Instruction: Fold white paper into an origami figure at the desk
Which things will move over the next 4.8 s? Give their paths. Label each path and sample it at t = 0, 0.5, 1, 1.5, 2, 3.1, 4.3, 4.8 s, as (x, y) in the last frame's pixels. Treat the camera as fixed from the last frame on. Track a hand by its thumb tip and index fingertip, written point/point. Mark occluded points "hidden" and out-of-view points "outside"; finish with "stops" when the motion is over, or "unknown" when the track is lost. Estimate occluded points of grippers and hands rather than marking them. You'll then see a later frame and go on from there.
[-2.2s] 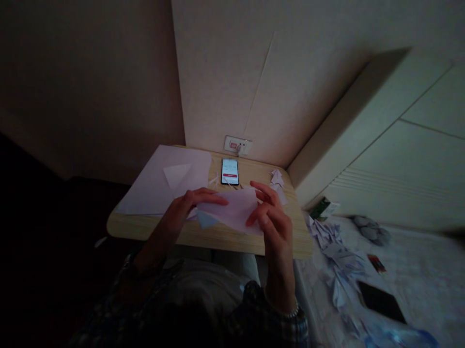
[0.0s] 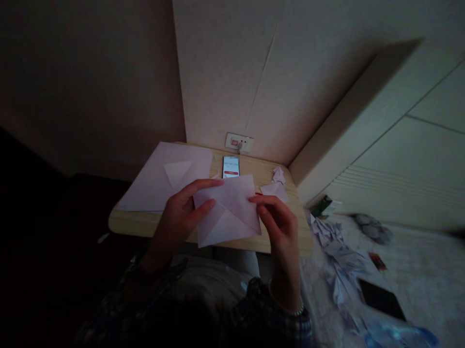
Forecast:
creased white origami paper: (227, 210) (225, 211) (239, 208) (233, 214) (233, 229) (225, 231) (240, 217) (230, 209)
left hand: (216, 198)/(221, 185) (216, 199)/(222, 184) (223, 225)/(237, 198) (222, 197)/(217, 201) (229, 209)/(228, 202) (226, 211)/(229, 217) (205, 191)/(206, 189) (216, 193)/(208, 190)
right hand: (258, 205)/(250, 203) (251, 216)/(240, 210) (259, 202)/(257, 210) (252, 207)/(250, 210) (254, 216)/(235, 217) (237, 212)/(236, 219) (266, 208)/(266, 215) (251, 211)/(267, 185)

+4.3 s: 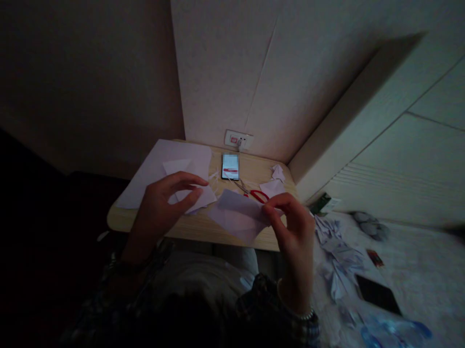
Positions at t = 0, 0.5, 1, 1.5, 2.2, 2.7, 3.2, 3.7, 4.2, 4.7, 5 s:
creased white origami paper: (240, 215) (229, 207) (233, 210) (227, 195) (227, 203) (236, 196) (237, 196) (249, 184) (246, 194) (218, 192) (233, 204)
left hand: (204, 188)/(205, 187) (216, 190)/(207, 188) (220, 196)/(210, 168) (215, 194)/(212, 172) (217, 202)/(215, 173) (225, 245)/(227, 177) (228, 219)/(234, 186) (237, 206)/(229, 199) (222, 191)/(221, 213) (208, 189)/(192, 187) (229, 201)/(213, 166)
right hand: (266, 205)/(266, 212) (251, 208)/(267, 182) (253, 202)/(266, 190) (253, 216)/(243, 201) (251, 226)/(232, 224) (244, 204)/(246, 208) (243, 204)/(247, 208) (253, 200)/(256, 203) (255, 209)/(249, 214) (258, 215)/(275, 183) (237, 204)/(237, 200)

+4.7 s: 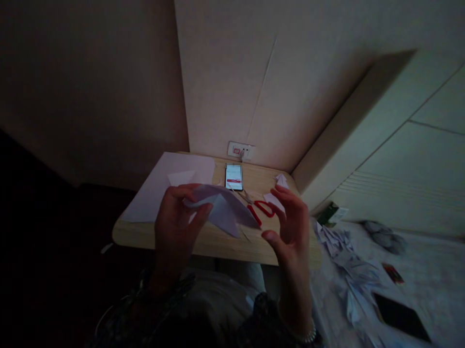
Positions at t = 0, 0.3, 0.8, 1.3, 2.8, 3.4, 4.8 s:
creased white origami paper: (222, 206) (238, 218) (237, 215) (237, 230) (237, 221) (239, 228) (235, 234)
left hand: (212, 203)/(196, 202) (233, 215)/(217, 180) (232, 208)/(227, 205) (242, 229)/(234, 214) (231, 219)/(223, 218) (231, 224)/(236, 219) (227, 218)/(231, 224)
right hand: (263, 231)/(279, 196) (241, 218)/(241, 213) (237, 221)/(237, 216) (250, 216)/(249, 221) (257, 214)/(262, 209) (252, 218)/(250, 226) (241, 224)/(242, 236)

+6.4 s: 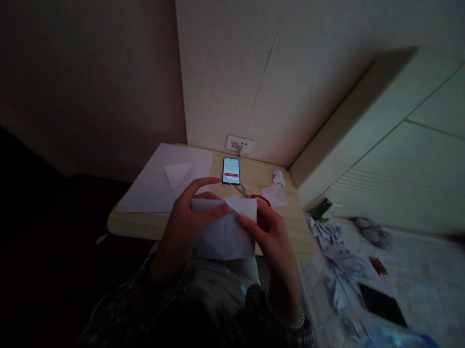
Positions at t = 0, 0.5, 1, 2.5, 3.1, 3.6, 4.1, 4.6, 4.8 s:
creased white origami paper: (225, 225) (229, 229) (228, 229) (233, 227) (230, 227) (224, 214) (232, 229) stops
left hand: (234, 206)/(220, 182) (236, 208)/(223, 186) (237, 211)/(222, 185) (231, 215)/(233, 208) (231, 211)/(232, 216) (214, 199)/(211, 205) (230, 213)/(233, 217) (231, 217)/(232, 207) (235, 215)/(235, 223)
right hand: (236, 216)/(237, 214) (239, 212)/(250, 222) (236, 213)/(247, 224) (241, 212)/(237, 219) (236, 213)/(236, 217) (243, 209)/(244, 209) (238, 217)/(235, 222) (251, 218)/(249, 227) (245, 217)/(246, 226)

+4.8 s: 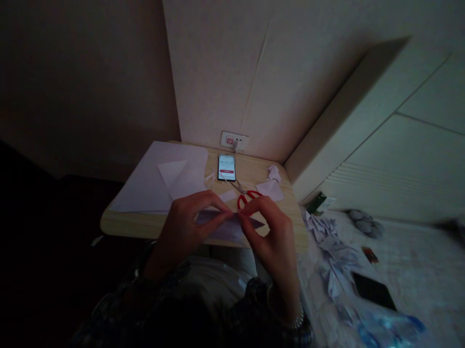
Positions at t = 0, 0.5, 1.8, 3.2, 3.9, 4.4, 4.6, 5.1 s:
creased white origami paper: (229, 225) (221, 207) (234, 218) (239, 213) (237, 218) (227, 215) (230, 220) (224, 212)
left hand: (230, 210)/(230, 219) (209, 190)/(204, 193) (226, 202)/(216, 195) (242, 225)/(243, 188) (233, 223)/(243, 217) (222, 207)/(216, 212) (227, 214)/(226, 218) (204, 197)/(210, 207)
right hand: (240, 213)/(241, 221) (245, 220)/(237, 207) (240, 212)/(244, 203) (239, 206)/(245, 198) (247, 205)/(248, 210) (250, 205)/(249, 210) (237, 211)/(235, 212) (255, 210)/(254, 216)

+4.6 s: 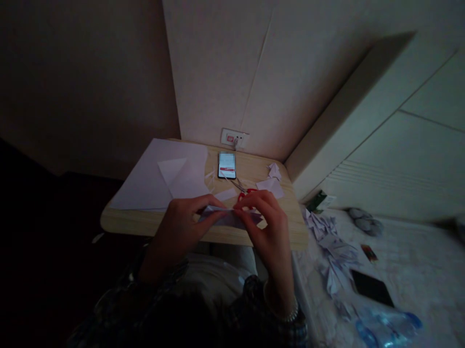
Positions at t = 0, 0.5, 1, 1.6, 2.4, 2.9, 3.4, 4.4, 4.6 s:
creased white origami paper: (229, 217) (223, 210) (225, 207) (228, 215) (230, 200) (232, 201) (228, 205) (231, 215) (229, 208)
left hand: (226, 211)/(225, 215) (203, 194)/(209, 204) (219, 196)/(220, 202) (214, 204)/(216, 209) (222, 198)/(216, 196) (225, 199)/(219, 198) (218, 198)/(222, 180) (224, 207)/(224, 206) (224, 200)/(220, 201)
right hand: (236, 208)/(234, 209) (254, 207)/(253, 214) (243, 203)/(242, 211) (243, 208)/(240, 217) (255, 202)/(250, 203) (242, 207)/(242, 207) (241, 206)/(234, 205) (250, 200)/(253, 193) (254, 201)/(266, 186)

